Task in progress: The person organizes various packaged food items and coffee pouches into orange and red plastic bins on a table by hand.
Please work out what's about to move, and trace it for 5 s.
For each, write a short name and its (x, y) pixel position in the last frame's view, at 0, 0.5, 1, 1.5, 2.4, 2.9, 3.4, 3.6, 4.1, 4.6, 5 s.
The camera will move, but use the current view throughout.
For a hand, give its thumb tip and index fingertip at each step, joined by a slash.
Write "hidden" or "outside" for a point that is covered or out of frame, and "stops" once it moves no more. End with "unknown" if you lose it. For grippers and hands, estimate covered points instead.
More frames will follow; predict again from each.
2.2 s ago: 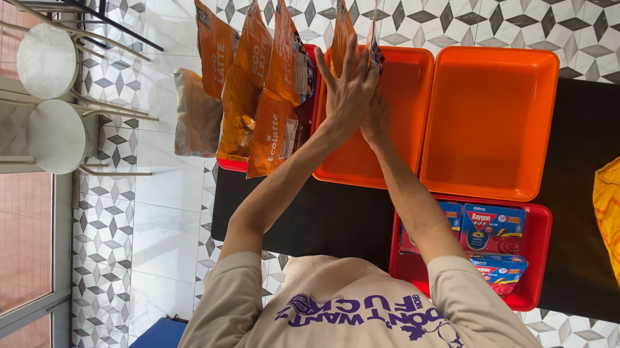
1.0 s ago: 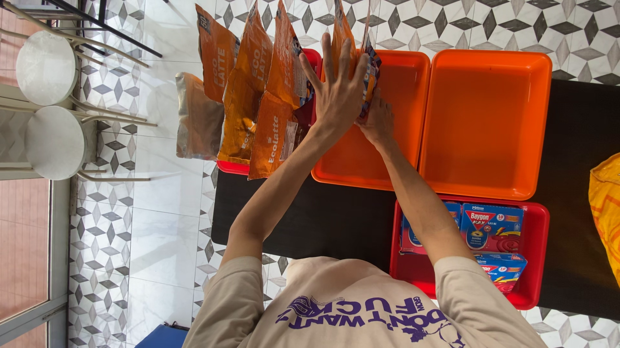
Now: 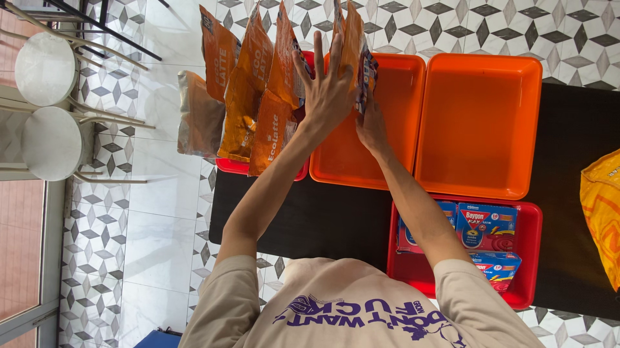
orange Eco Latte coffee pouch: (358, 60) (380, 79) (400, 76) (385, 72) (356, 88) (353, 85) (353, 77) stops
left hand: (348, 91)/(346, 78) (375, 65)/(377, 68) (390, 60)/(408, 51) (387, 38)/(387, 34) (353, 30)/(354, 34) (352, 20)/(350, 17) (359, 14)/outside (361, 14)/outside (371, 193)/(350, 156) (398, 244)/(379, 204) (465, 273)/(448, 233)
right hand: (361, 118)/(371, 88) (404, 99)/(401, 95) (425, 92)/(454, 90) (387, 103)/(386, 95) (371, 105)/(371, 87) (352, 114)/(368, 91) (369, 121)/(385, 89) (383, 120)/(407, 90) (412, 213)/(453, 178) (435, 262)/(490, 234) (506, 296)/(572, 273)

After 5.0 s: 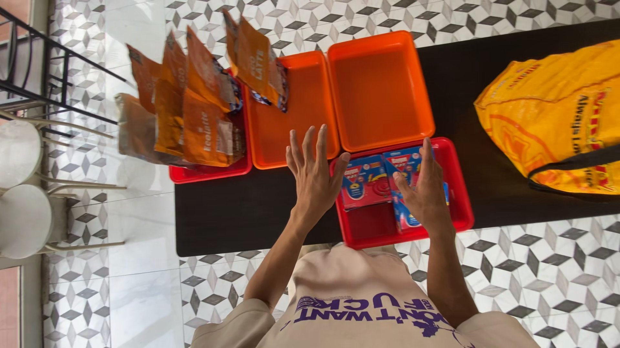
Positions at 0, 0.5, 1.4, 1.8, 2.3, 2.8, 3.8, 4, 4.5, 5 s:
left hand: (346, 157)/(324, 129) (429, 169)/(403, 137) (524, 171)/(499, 135) (524, 169)/(501, 131) (535, 160)/(509, 122) outside (601, 132)/outside (601, 133)/outside (605, 128)/outside (612, 124)/outside
right hand: (395, 176)/(429, 138) (484, 180)/(522, 143) (567, 177)/(605, 142) (571, 173)/(604, 137) (615, 164)/outside outside outside outside outside/(618, 95) outside

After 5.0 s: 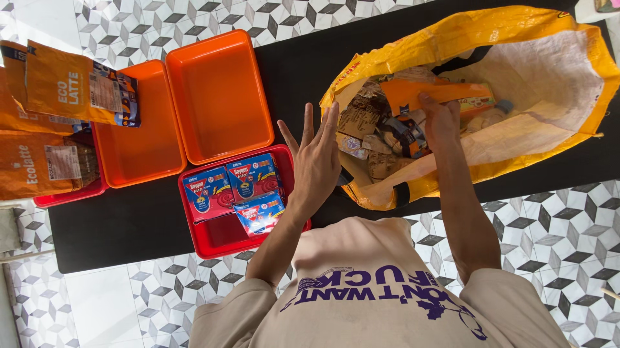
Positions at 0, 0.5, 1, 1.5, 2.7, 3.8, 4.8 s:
orange Eco Latte coffee pouch: (431, 97) (481, 93) (491, 135) (339, 188) (230, 229) (244, 219) (207, 170)
left hand: (334, 140)/(332, 105) (339, 142)/(332, 106) (366, 158)/(335, 106) (261, 224)/(215, 219) (174, 235)/(180, 229) (169, 230)/(181, 236) (92, 233)/(55, 213)
right hand: (426, 95)/(429, 94) (478, 91)/(489, 84) (494, 148)/(514, 134) (320, 234)/(317, 199) (256, 235)/(252, 215) (272, 219)/(272, 206) (209, 209)/(226, 196)

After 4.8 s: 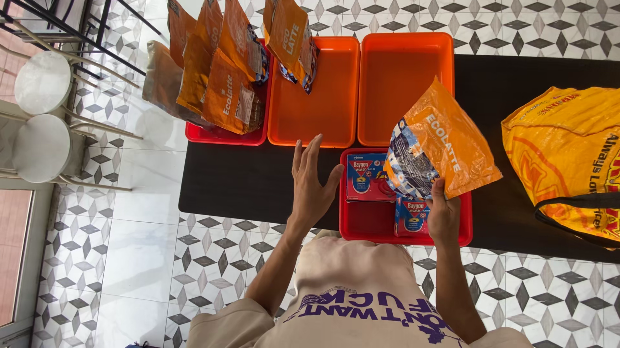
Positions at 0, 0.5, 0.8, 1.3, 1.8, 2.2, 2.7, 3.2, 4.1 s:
orange Eco Latte coffee pouch: (438, 145) (430, 131) (420, 127) (388, 117) (337, 61) (325, 19) (324, 16) (320, 11) (321, 42)
left hand: (343, 169)/(319, 138) (351, 163)/(327, 133) (362, 158)/(336, 127) (341, 135)/(316, 98) (358, 92)/(343, 38) (332, 27)/(329, 27) (318, 23)/(320, 24) (316, 27)/(319, 21) (305, 73)/(303, 75)
right hand: (443, 182)/(434, 176) (435, 167)/(424, 163) (428, 161)/(412, 159) (393, 151)/(386, 146) (331, 112)/(338, 103) (325, 56)/(335, 44) (309, 58)/(316, 35) (313, 55)/(326, 38) (327, 66)/(343, 58)

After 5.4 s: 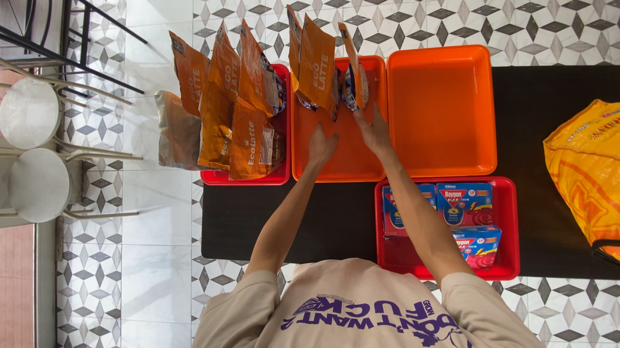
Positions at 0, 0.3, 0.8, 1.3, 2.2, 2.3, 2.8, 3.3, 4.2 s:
left hand: (337, 133)/(318, 120) (339, 148)/(319, 128) (367, 200)/(345, 168) (399, 222)/(375, 190) (445, 243)/(419, 214) (446, 246)/(420, 216) (439, 259)/(413, 227) (474, 267)/(453, 233) outside/(613, 235)
right hand: (359, 117)/(377, 112) (375, 150)/(392, 131) (422, 214)/(439, 186) (443, 241)/(455, 209) (497, 255)/(503, 220) (493, 257)/(498, 221) (477, 266)/(485, 231) (526, 284)/(534, 246) outside

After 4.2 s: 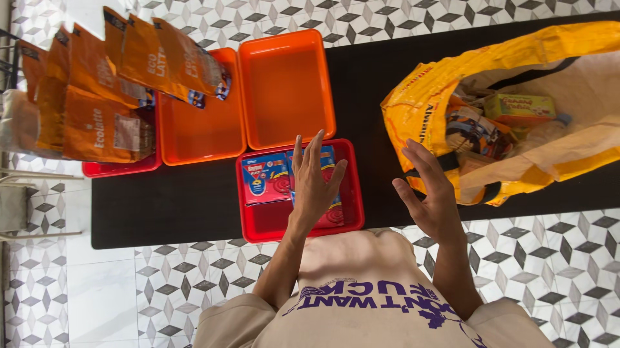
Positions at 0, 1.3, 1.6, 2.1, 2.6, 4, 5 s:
folded orange and blue patterned pouch with rubber band: (477, 130) (477, 130) (477, 130) (466, 116) (470, 117) (427, 122) (340, 161)
left hand: (345, 163)/(321, 133) (441, 119)/(457, 85) (441, 113)/(460, 82) (445, 109)/(458, 79) (442, 110)/(454, 81) (435, 167)/(394, 97) (327, 194)/(315, 149)
right hand: (395, 182)/(404, 150) (452, 172)/(442, 153) (486, 127)/(511, 89) (455, 141)/(477, 98) (456, 144)/(479, 95) (413, 166)/(435, 112) (369, 176)/(357, 137)

